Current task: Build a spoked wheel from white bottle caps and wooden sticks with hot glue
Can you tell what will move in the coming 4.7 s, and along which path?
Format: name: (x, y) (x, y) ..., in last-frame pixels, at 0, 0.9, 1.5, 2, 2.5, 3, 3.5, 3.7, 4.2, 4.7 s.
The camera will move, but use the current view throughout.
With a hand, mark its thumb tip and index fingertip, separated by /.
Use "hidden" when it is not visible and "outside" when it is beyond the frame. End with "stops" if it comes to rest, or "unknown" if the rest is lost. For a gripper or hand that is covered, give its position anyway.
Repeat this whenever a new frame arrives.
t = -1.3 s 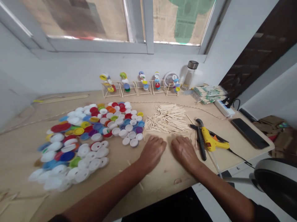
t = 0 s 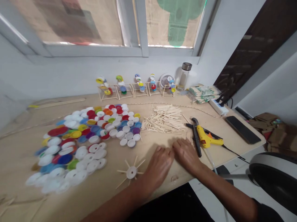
left hand: (169, 157)/(171, 160) (164, 149)/(166, 152) (163, 150)/(166, 151) (160, 139)/(163, 141) (158, 133)/(164, 132) (154, 133)/(162, 132) (155, 140)/(163, 138) (155, 141)/(165, 138) (157, 144)/(167, 138) (153, 146)/(162, 140)
right hand: (177, 147)/(176, 150) (180, 141)/(178, 143) (173, 148)/(171, 151) (174, 134)/(172, 135) (175, 130)/(171, 130) (176, 136)/(170, 133) (171, 141)/(164, 137) (170, 140)/(164, 137) (170, 146)/(163, 140) (167, 152)/(161, 148)

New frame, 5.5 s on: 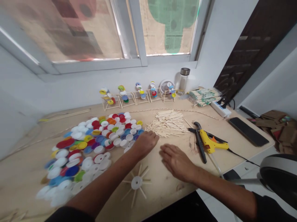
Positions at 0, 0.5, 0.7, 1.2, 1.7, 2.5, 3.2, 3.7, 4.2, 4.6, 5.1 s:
white cap wheel with wooden spokes: (136, 183) (136, 183) (136, 183) (136, 183) (136, 181) (136, 182) (137, 182) (138, 183) (121, 189) stops
left hand: (155, 141)/(155, 144) (149, 137)/(151, 138) (138, 151)/(140, 152) (128, 188)/(129, 183) (131, 184)/(135, 179) (129, 190)/(133, 183) (134, 185)/(137, 177) (134, 187)/(137, 179) (120, 192)/(121, 184) (133, 183)/(136, 175) (148, 166)/(150, 165)
right hand: (163, 159)/(159, 153) (155, 157)/(151, 152) (155, 157)/(152, 155) (152, 158)/(154, 159) (157, 163)/(159, 165) (146, 145)/(146, 146) (150, 156)/(149, 156) (148, 169)/(143, 164) (171, 179)/(162, 174) (154, 152)/(153, 151) (166, 164)/(168, 168)

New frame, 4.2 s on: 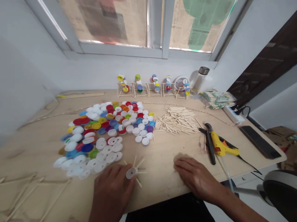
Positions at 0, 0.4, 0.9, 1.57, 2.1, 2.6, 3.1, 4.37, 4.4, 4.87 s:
left hand: (132, 175)/(132, 169) (145, 169)/(148, 163) (158, 157)/(160, 157) (166, 170)/(170, 173) (171, 146)/(172, 146) (171, 150)/(175, 150) (171, 175)/(177, 161) (164, 176)/(157, 157) (162, 176)/(155, 158) (157, 181)/(151, 164)
right hand: (181, 172)/(172, 166) (164, 145)/(162, 144) (176, 158)/(177, 162) (177, 145)/(175, 147) (181, 149)/(182, 152) (188, 150)/(187, 153) (183, 177)/(177, 164) (172, 179)/(166, 163) (169, 179)/(164, 163) (189, 191)/(182, 175)

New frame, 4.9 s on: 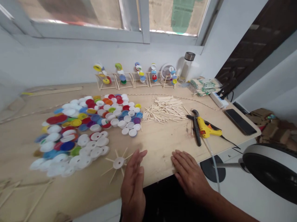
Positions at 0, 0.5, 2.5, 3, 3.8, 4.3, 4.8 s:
left hand: (142, 167)/(137, 153) (140, 176)/(136, 160) unknown
right hand: (176, 173)/(170, 159) (161, 187)/(156, 164) (172, 167)/(166, 160) (167, 160)/(163, 152) (175, 167)/(171, 161) (168, 168)/(164, 165) (165, 164)/(162, 163)

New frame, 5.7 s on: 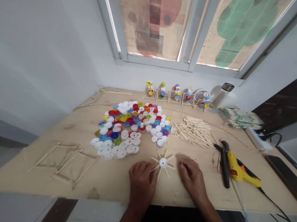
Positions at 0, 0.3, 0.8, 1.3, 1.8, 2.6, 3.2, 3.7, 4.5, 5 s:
white cap wheel with wooden spokes: (163, 163) (163, 163) (163, 163) (162, 164) (162, 165) (163, 168) (159, 170) (156, 168) stops
left hand: (153, 171)/(157, 168) (155, 171)/(158, 168) (154, 171)/(157, 171) (152, 172)/(155, 169) (153, 173)/(155, 169) (155, 177)/(156, 173) (153, 183)/(155, 169) (153, 178)/(153, 171) (151, 174)/(150, 169) (152, 174)/(150, 169)
right hand: (182, 166)/(179, 163) (183, 167)/(179, 164) (183, 167)/(179, 164) (182, 168)/(179, 166) (182, 168)/(178, 165) (169, 176)/(169, 161) (160, 177)/(159, 164) (157, 177)/(158, 160) (168, 136)/(166, 133) (163, 134)/(164, 131)

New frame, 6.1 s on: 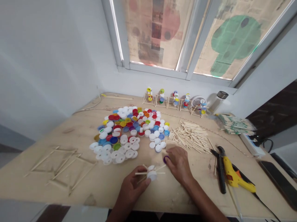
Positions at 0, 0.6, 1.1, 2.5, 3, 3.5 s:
white cap wheel with wooden spokes: (152, 173) (150, 173) (150, 173) hidden hidden (146, 170)
blue bottle cap: (162, 136) (162, 136) (163, 137) (156, 157) stops
white bottle cap: (166, 128) (166, 128) (166, 128) (166, 128) (164, 132) (162, 136)
right hand: (167, 158)/(166, 154) (157, 150)/(158, 147) (165, 139)/(163, 137) (167, 134)/(161, 134) (161, 131)/(160, 133) (164, 137)/(164, 140)

